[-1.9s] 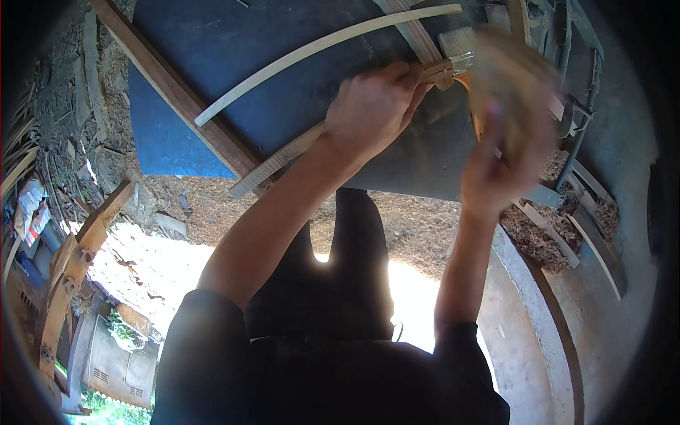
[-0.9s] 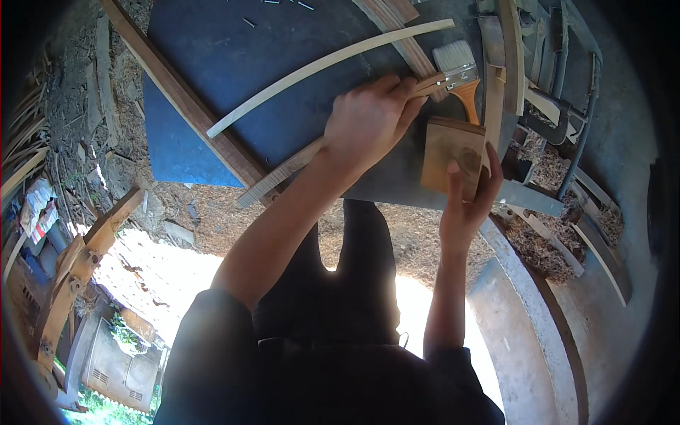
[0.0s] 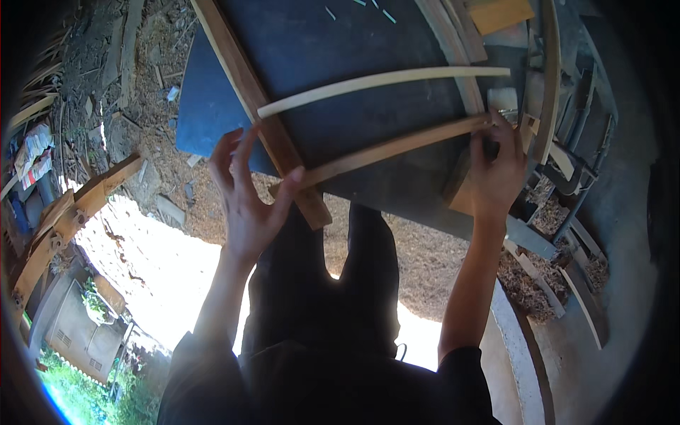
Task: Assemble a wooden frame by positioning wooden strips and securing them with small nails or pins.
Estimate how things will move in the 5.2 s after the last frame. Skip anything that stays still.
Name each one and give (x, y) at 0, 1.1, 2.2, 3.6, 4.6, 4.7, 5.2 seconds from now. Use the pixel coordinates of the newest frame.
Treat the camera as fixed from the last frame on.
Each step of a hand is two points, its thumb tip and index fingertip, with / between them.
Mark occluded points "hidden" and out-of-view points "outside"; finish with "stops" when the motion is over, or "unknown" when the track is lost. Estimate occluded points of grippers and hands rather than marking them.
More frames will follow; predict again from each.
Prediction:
brown curved wooden strip: (388, 150) (368, 138) (368, 138) (377, 143) (366, 146) stops
long thick wooden rail: (255, 101) (239, 77) (263, 100) (270, 107) (266, 109) stops
small metal nail: hidden hidden (376, 5) (337, 121) stops
left hand: (297, 169)/(248, 123) (243, 38)/(198, 17) (235, 19)/(191, 2) (241, 12)/outside unknown
right hand: (481, 135)/(496, 109) outside (388, 6)/outside (335, 128)/(341, 121) stops

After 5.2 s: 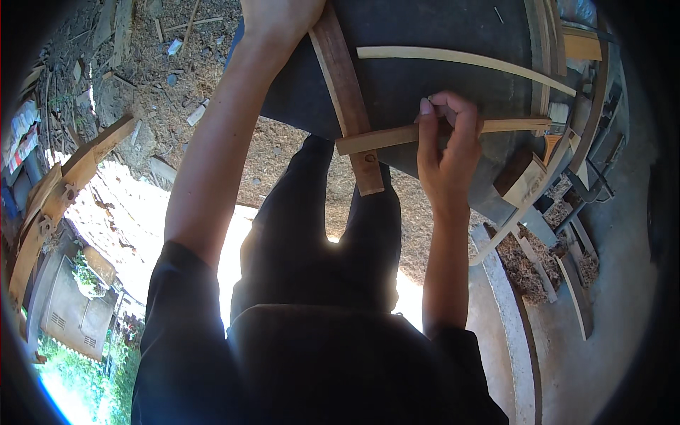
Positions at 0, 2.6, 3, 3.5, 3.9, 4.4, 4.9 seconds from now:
brown curved wooden strip: (444, 129) (453, 121) (458, 122) (460, 120) (450, 113) (456, 113) (454, 107)
long thick wooden rail: (336, 66) (340, 105) stops
small metal nail: (429, 98) (363, 135) (365, 137) (365, 132) (350, 132) (353, 129) (360, 126)
left hand: outside (361, 146)/(354, 129) (364, 141)/(361, 128) (362, 138)/(364, 130) (353, 140)/(356, 131) (352, 138)/(355, 132) (354, 131)/(358, 127)
right hand: (424, 107)/(435, 99) (376, 142)/(372, 140) (376, 142)/(369, 139) (376, 146)/(369, 143) (361, 154)/(360, 149) (363, 151)/(359, 142) (514, 172)/(556, 180)

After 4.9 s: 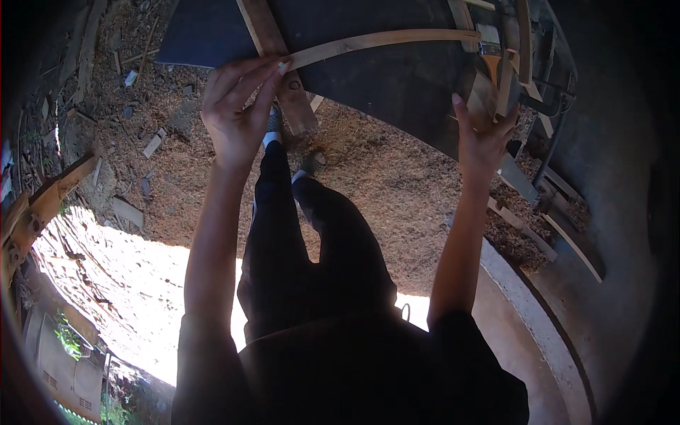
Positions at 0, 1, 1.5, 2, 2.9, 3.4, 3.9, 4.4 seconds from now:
wedge-shaped wooden block: (480, 98) (443, 98) (442, 91) (366, 89) (295, 72) (293, 61) (291, 63) (298, 70)
brown curved wooden strip: (377, 38) (372, 38) (369, 41) (325, 49) (382, 40) (387, 38) (383, 38) (382, 40)
right hand: (464, 100)/(511, 99) (429, 114)/(485, 84) (429, 98)/(482, 99) (368, 102)/(423, 27) (302, 82)/(297, 17) (296, 76)/(294, 8) (289, 80)/(281, 15) (301, 78)/(304, 15)

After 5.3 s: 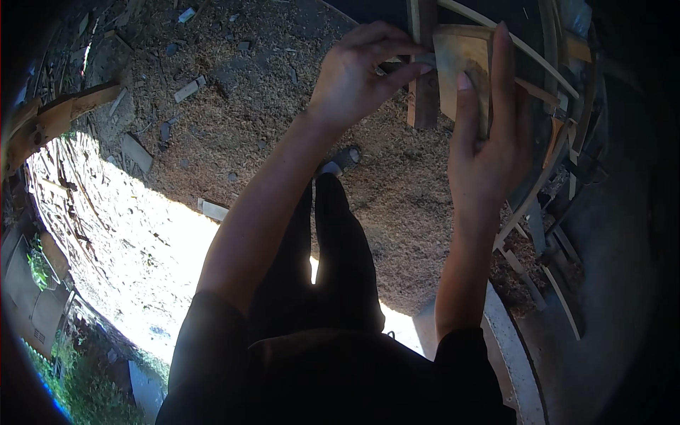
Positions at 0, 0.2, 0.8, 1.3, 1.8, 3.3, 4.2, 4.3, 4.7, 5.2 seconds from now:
wedge-shaped wooden block: (462, 72) (463, 71) (459, 66) (474, 70) (513, 107) (518, 133) stops
brown curved wooden strip: (526, 87) (526, 86) (514, 80) (497, 76) (471, 68) (451, 81) (451, 81) (451, 81) (451, 81) (436, 58)
left hand: (423, 72)/(425, 51) (421, 71)/(424, 49) (417, 71)/(420, 50) (412, 70)/(414, 48) (414, 70)/(415, 52) (475, 124)/(481, 112) (518, 44)/(512, 31) (515, 39)/(508, 27) (519, 37)/(509, 25) (513, 36)/(504, 24)
right hand: (468, 77)/(494, 30) (472, 80)/(506, 36) (447, 91)/(468, 47) (454, 88)/(474, 49) (519, 116)/(559, 106) (520, 14)/(531, 7) (538, 26)/(514, 15) (541, 28)/(519, 16) (537, 121)/(542, 96) (508, 82)/(507, 63)

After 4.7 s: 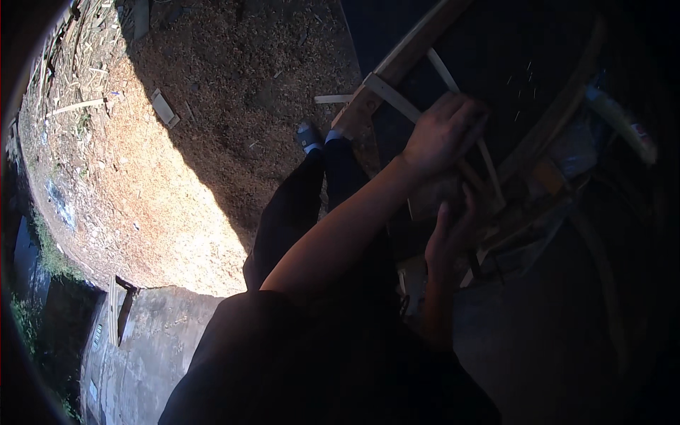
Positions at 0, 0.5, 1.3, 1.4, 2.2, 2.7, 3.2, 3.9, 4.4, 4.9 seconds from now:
brown curved wooden strip: (409, 110) (405, 96) (423, 123) (421, 114) (421, 104) (422, 106) (424, 104) (432, 86) (428, 91) (433, 84)
long thick wooden rail: (416, 45) (416, 45) (416, 45) (416, 45) (416, 45) (416, 45) (416, 45) (416, 45) outside outside
small metal nail: hidden hidden (348, 38) (341, 24) (345, 12) hidden hidden hidden hidden hidden
left hand: (488, 124)/(487, 111) (481, 119)/(481, 106) (353, 46)/(340, 41) (347, 31)/(333, 25) (351, 18)/(341, 12) (378, 69)/(371, 60) (386, 68)/(379, 62) (387, 26)/(383, 17) (382, 16)/(379, 10) (389, 17)/(386, 9)
right hand: (456, 196)/(478, 182) (451, 151)/(464, 138) (459, 168)/(466, 152) (456, 164)/(464, 148) (452, 151)/(459, 134) (436, 205)/(488, 186) (404, 210)/(468, 184) (453, 185)/(495, 170) (497, 8)/(523, 10) outside

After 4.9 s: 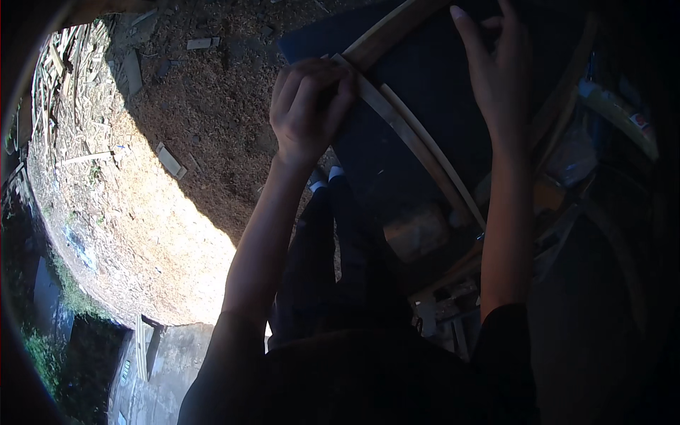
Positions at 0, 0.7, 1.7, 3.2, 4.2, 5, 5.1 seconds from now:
wedge-shaped wooden block: (416, 234) (415, 236) (430, 79) (459, 93) (437, 95) (422, 86) (450, 89)
left hand: (351, 74)/(344, 70) (356, 72)/(348, 69) (369, 74)/(357, 69) (367, 72)/(359, 66) (362, 72)/(356, 65) stops
right hand: (464, 19)/(498, 8) (401, 252)/(452, 216) (441, 92)/(456, 41) (420, 137)/(483, 98) (424, 125)/(473, 86) (408, 123)/(463, 72) (426, 121)/(493, 84)

